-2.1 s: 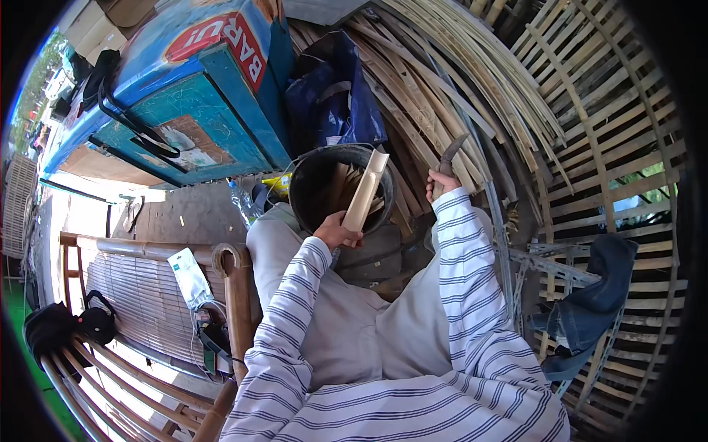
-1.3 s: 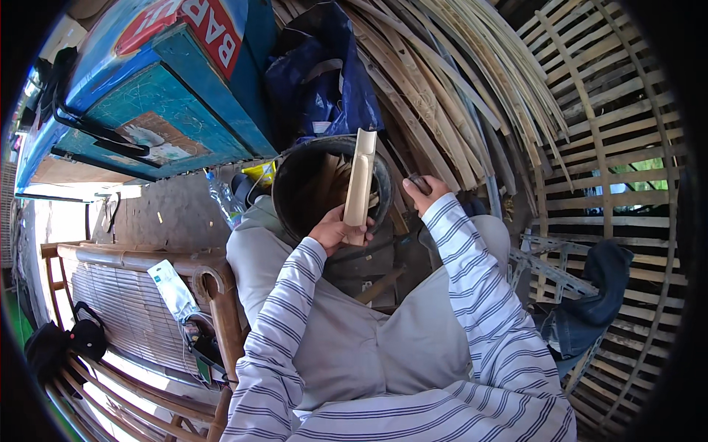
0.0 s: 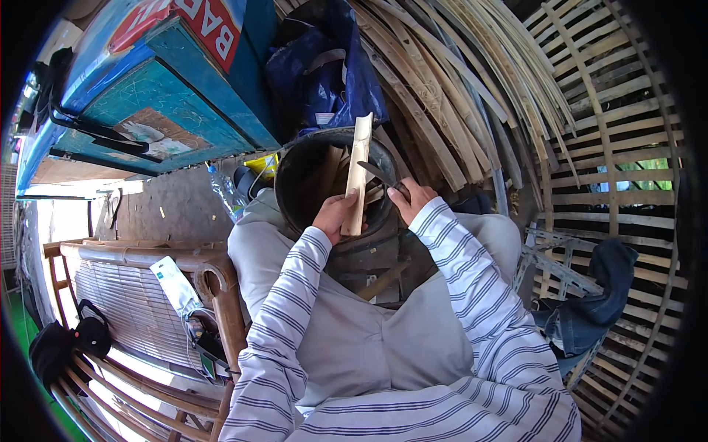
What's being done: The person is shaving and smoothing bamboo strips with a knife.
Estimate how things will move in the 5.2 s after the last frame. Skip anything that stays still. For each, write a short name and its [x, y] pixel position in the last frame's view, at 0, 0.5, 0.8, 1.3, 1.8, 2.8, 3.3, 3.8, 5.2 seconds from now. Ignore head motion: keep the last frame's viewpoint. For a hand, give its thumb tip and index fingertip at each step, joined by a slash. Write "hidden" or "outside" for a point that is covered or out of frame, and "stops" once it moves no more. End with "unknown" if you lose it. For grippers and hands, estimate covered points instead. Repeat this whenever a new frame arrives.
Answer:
short split bamboo piece: [357, 177] [359, 176] [359, 177] [369, 185] [365, 181] [367, 179] [361, 170] [360, 130] [359, 112]
curved knife with wooden handle: [386, 180] [369, 203] [371, 206] [392, 174] [391, 167] [391, 166] [386, 172] [402, 138] [380, 138]
left hand: [356, 191]/[363, 200] [355, 193]/[364, 203] [355, 190]/[365, 203] [366, 198]/[372, 217] [364, 194]/[370, 213] [363, 194]/[369, 211] [365, 213]/[349, 179] [349, 135]/[343, 126] [353, 107]/[346, 95]
right hand: [390, 190]/[404, 189] [375, 211]/[390, 213] [373, 212]/[390, 213] [392, 181]/[407, 183] [390, 175]/[405, 177] [395, 173]/[411, 172] [384, 199]/[400, 175] [400, 162]/[407, 150] [379, 150]/[390, 134]

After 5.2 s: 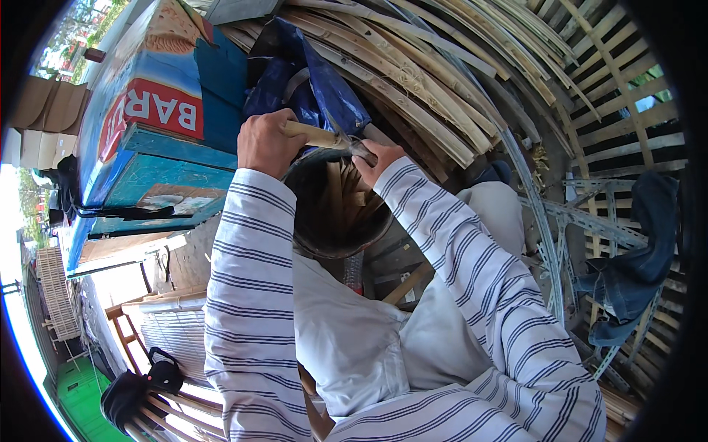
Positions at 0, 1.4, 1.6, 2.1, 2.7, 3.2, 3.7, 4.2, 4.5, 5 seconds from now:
short split bamboo piece: [311, 135] [305, 142] [305, 140] [307, 147] [306, 159] [311, 195] [344, 200] [372, 173] [348, 193] [364, 185]
curved knife with wooden handle: [354, 145] [345, 132] [347, 116] [358, 146] [366, 139] [390, 141] [404, 164] [404, 147] [384, 156] [377, 159]
left hand: [303, 134]/[293, 125] [301, 146]/[294, 139] [305, 148]/[293, 142] [304, 150]/[292, 144] [305, 166]/[292, 164] [296, 218]/[293, 215] [331, 237]/[332, 229] [380, 236]/[340, 204] [366, 224]/[369, 221] [365, 203]/[381, 206]
right hand: [356, 158]/[364, 137] [346, 148]/[354, 124] [353, 138]/[362, 111] [363, 158]/[371, 141] [368, 156]/[379, 144] [393, 156]/[393, 163] [380, 177]/[389, 185] [374, 176]/[387, 160] [367, 173]/[388, 172] [378, 166]/[396, 159]

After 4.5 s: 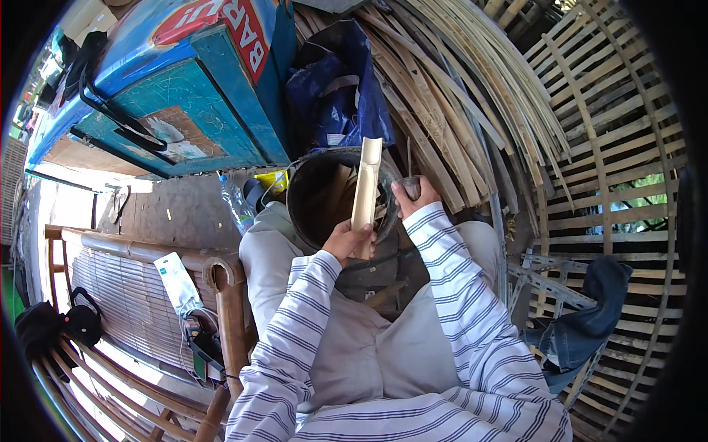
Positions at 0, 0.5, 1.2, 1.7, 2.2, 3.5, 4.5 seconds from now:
curved knife with wooden handle: [410, 177] [396, 178] [397, 188] [395, 187] [408, 167] [393, 193] [394, 196]
left hand: [374, 229]/[374, 228] [378, 211]/[386, 219] [370, 203]/[380, 215] [365, 204]/[364, 221] [366, 208]/[363, 225] [359, 200]/[352, 215] [357, 197]/[350, 211]
right hand: [393, 185]/[405, 191] [397, 183]/[410, 184] [395, 193]/[409, 197] [394, 195]/[408, 199] [411, 170]/[424, 175] [390, 200]/[408, 203] [396, 195]/[411, 199]

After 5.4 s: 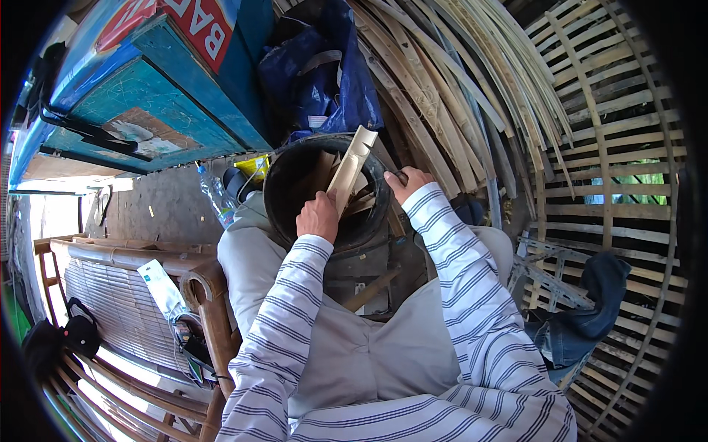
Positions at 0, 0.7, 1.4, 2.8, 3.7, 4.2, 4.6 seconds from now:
short split bamboo piece: [346, 179] [355, 177] [357, 179] [361, 183] [359, 186] stops
curved knife with wooden handle: [387, 168] [364, 190] [374, 165] [382, 175] [383, 173] [382, 162] [382, 161]
left hand: [333, 190]/[324, 204] [342, 189]/[346, 211] [345, 188]/[347, 206] [345, 193]/[343, 210] stops
right hand: [387, 174]/[406, 173] [362, 195]/[380, 195] [372, 170]/[387, 174] [378, 178]/[394, 178] [380, 175]/[396, 174] [381, 164]/[396, 167] [379, 163]/[395, 164]

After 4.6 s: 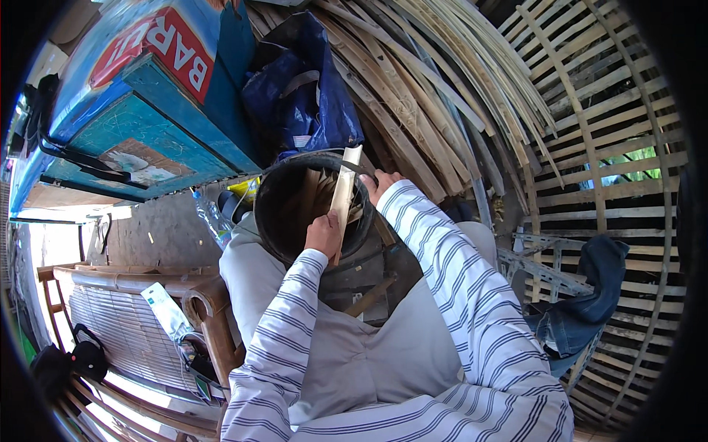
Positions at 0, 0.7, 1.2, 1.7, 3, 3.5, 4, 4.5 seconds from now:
curved knife with wooden handle: [365, 173] [365, 172] [359, 182] [353, 187] [368, 170] [374, 167] [357, 189] [366, 175]
right hand: [362, 176]/[379, 175] [361, 174]/[379, 173] [363, 177]/[381, 178] [354, 190]/[372, 186] [363, 179]/[380, 177] [369, 175]/[385, 174] [363, 184]/[380, 178] [364, 181]/[380, 178]

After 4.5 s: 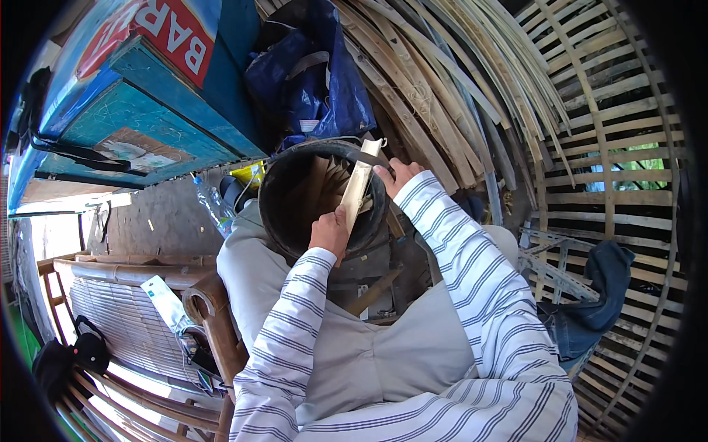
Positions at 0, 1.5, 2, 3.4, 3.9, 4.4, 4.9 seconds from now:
short split bamboo piece: [355, 192] [358, 194] [367, 174] [383, 182] [363, 171] [368, 168] [362, 164]
curved knife with wooden handle: [379, 164] [409, 156] [397, 168] [403, 179] [398, 188] [368, 203] [368, 196]
left hand: [342, 204]/[343, 225] [340, 206]/[336, 224] [351, 200]/[350, 213] [362, 230]/[364, 220] [361, 212]/[362, 218] [358, 209]/[359, 211] [360, 204]/[355, 205]
right hand: [378, 170]/[394, 167] [404, 154]/[410, 169] [371, 185]/[386, 185] [417, 191]/[420, 178] [389, 198]/[408, 177] [370, 212]/[386, 208] [372, 205]/[388, 201]

